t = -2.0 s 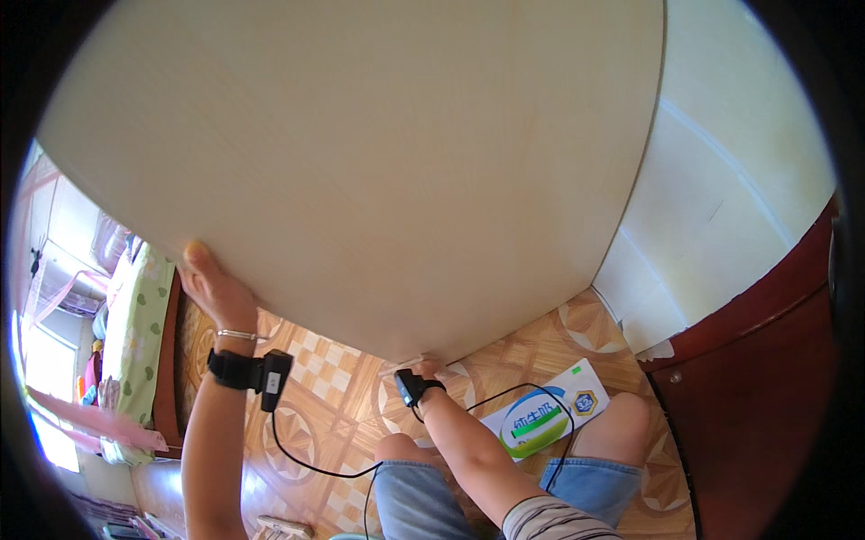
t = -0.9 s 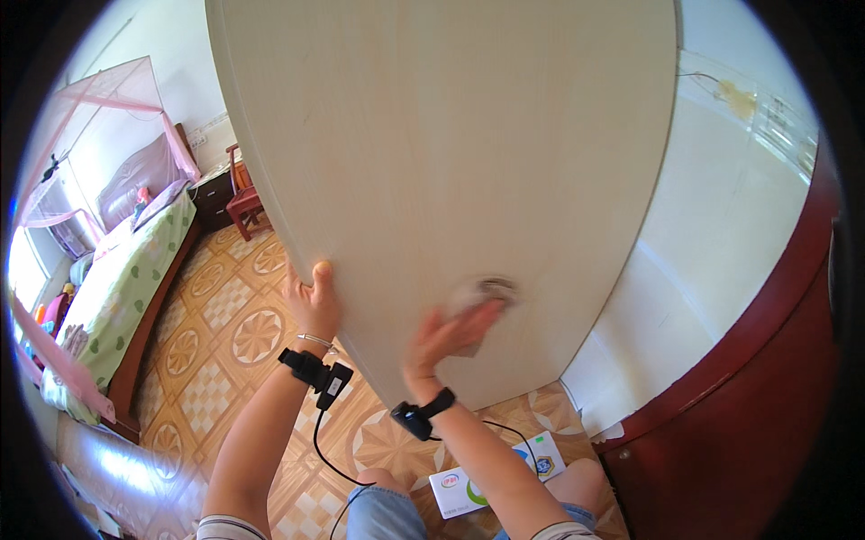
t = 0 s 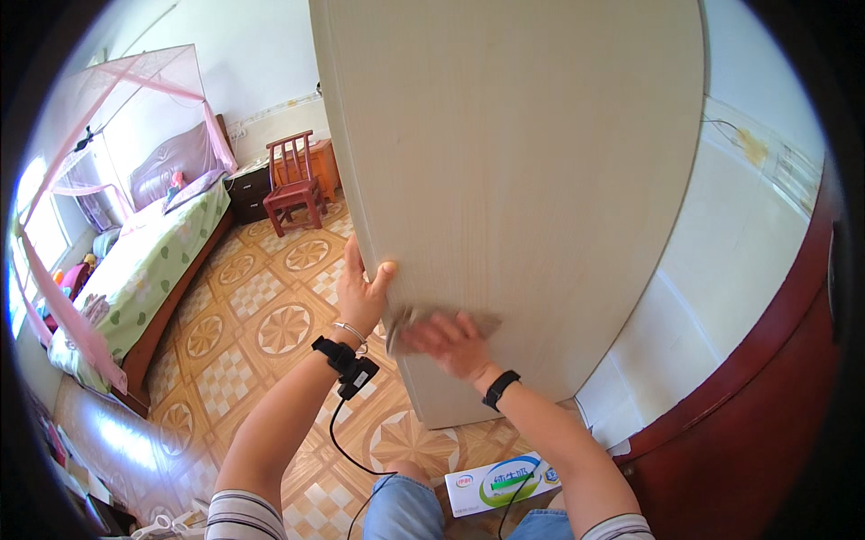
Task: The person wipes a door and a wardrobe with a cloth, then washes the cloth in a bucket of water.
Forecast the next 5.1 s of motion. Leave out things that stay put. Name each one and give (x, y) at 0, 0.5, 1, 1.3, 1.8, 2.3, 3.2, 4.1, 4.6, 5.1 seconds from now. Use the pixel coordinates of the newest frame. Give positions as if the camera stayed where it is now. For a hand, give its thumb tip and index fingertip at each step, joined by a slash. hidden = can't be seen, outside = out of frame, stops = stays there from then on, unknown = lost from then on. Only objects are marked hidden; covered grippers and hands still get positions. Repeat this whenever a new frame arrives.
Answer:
beige cleaning cloth: (435, 328) (559, 402) (534, 497) (536, 489) (535, 446) (410, 451) outside outside outside outside
white milk carton box: (503, 485) (503, 485) (507, 483) (511, 475) (525, 430) stops
left hand: (391, 261)/(364, 232) (405, 316)/(375, 296) (473, 490)/(469, 488) (477, 483)/(470, 477) (492, 435)/(479, 433) (346, 443)/(376, 443) outside outside outside outside
right hand: (431, 341)/(411, 323) (552, 410)/(547, 400) (538, 489)/(535, 488) (540, 481)/(535, 477) (543, 430)/(538, 429) (426, 433)/(406, 439) (313, 536)/outside outside outside outside

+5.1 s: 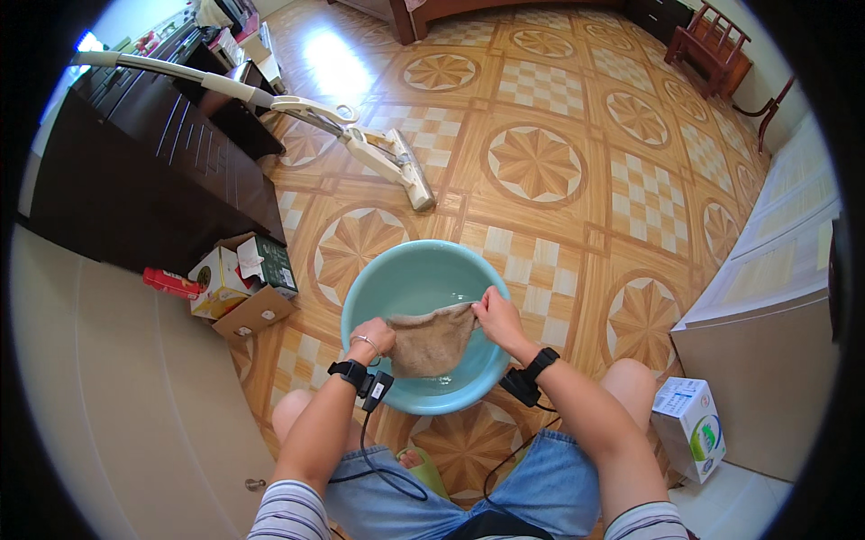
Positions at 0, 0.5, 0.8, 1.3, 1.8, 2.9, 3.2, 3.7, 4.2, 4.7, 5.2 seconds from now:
beige cleaning cloth: (431, 340) (440, 324) (431, 305) (429, 314) (444, 321) (430, 327) (424, 323) (427, 316) (432, 328) stops
left hand: (391, 339)/(385, 343) (442, 320)/(441, 309) (427, 290)/(441, 308) (401, 282)/(407, 293) (435, 351)/(443, 319) (426, 314)/(407, 315) (403, 287)/(437, 303) (412, 298)/(431, 300) (406, 305)/(424, 309) (403, 313)/(409, 315) (409, 295)/(439, 312)
right hand: (475, 302)/(487, 305) (459, 284)/(461, 289) (462, 278)/(444, 278) (457, 319)/(468, 301) (459, 356)/(449, 319) (455, 337)/(448, 317) (434, 323)/(417, 316) (401, 312)/(412, 311) (429, 308)/(440, 305) (446, 344)/(440, 309) (431, 324)/(418, 313)

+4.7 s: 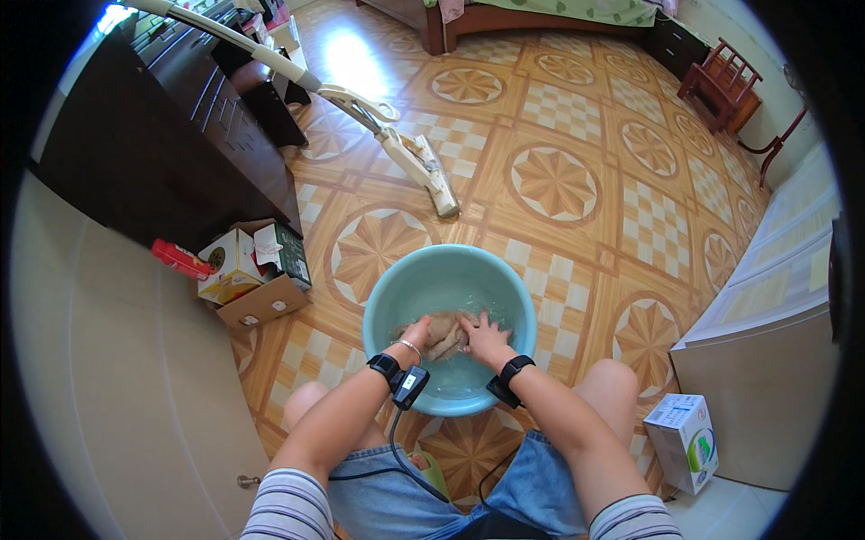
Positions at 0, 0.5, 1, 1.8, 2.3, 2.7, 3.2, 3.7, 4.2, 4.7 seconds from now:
beige cleaning cloth: (443, 333) (451, 331) (456, 318) (450, 330) (453, 341) (452, 330) (458, 319) (460, 339) (456, 339) (457, 331)
left hand: (425, 314)/(429, 318) (437, 296)/(462, 316) (438, 302)/(457, 302) (427, 309)/(424, 312) (449, 343)/(449, 343) (437, 307)/(458, 322) (449, 304)/(467, 306) (441, 313)/(457, 319) (440, 314)/(455, 324) (439, 304)/(461, 326)
right hand: (466, 348)/(463, 314) (459, 325)/(447, 314) (443, 311)/(450, 311) (464, 316)/(473, 309) (474, 353)/(467, 321) (463, 322)/(455, 312) (451, 310)/(454, 312) (465, 312)/(471, 313) (476, 347)/(473, 319) (464, 325)/(454, 314)

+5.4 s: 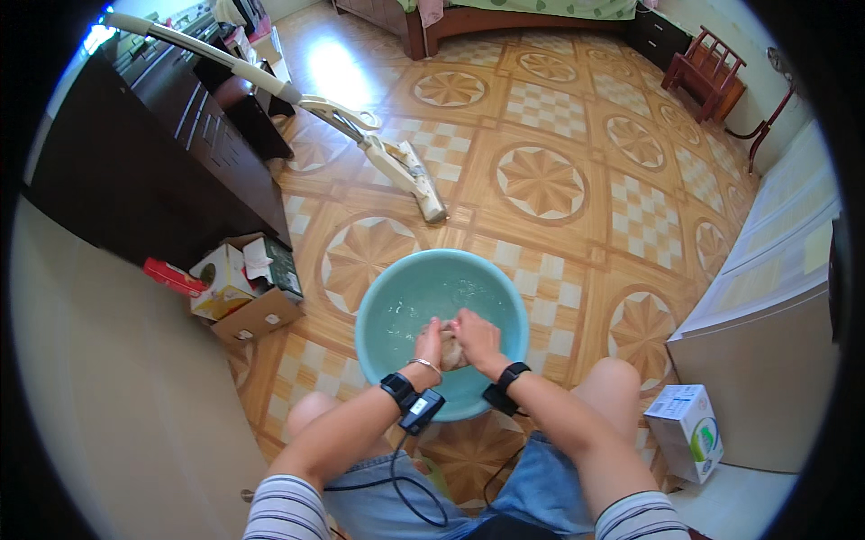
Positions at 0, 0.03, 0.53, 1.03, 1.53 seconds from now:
left hand: (430, 317)/(445, 321) (431, 315)/(444, 319) (413, 334)/(411, 325) (433, 356)/(438, 349) (448, 347)/(445, 333)
right hand: (445, 319)/(453, 320) (450, 319)/(458, 321) (466, 351)/(461, 344) (466, 353)/(458, 343) (461, 315)/(464, 316)

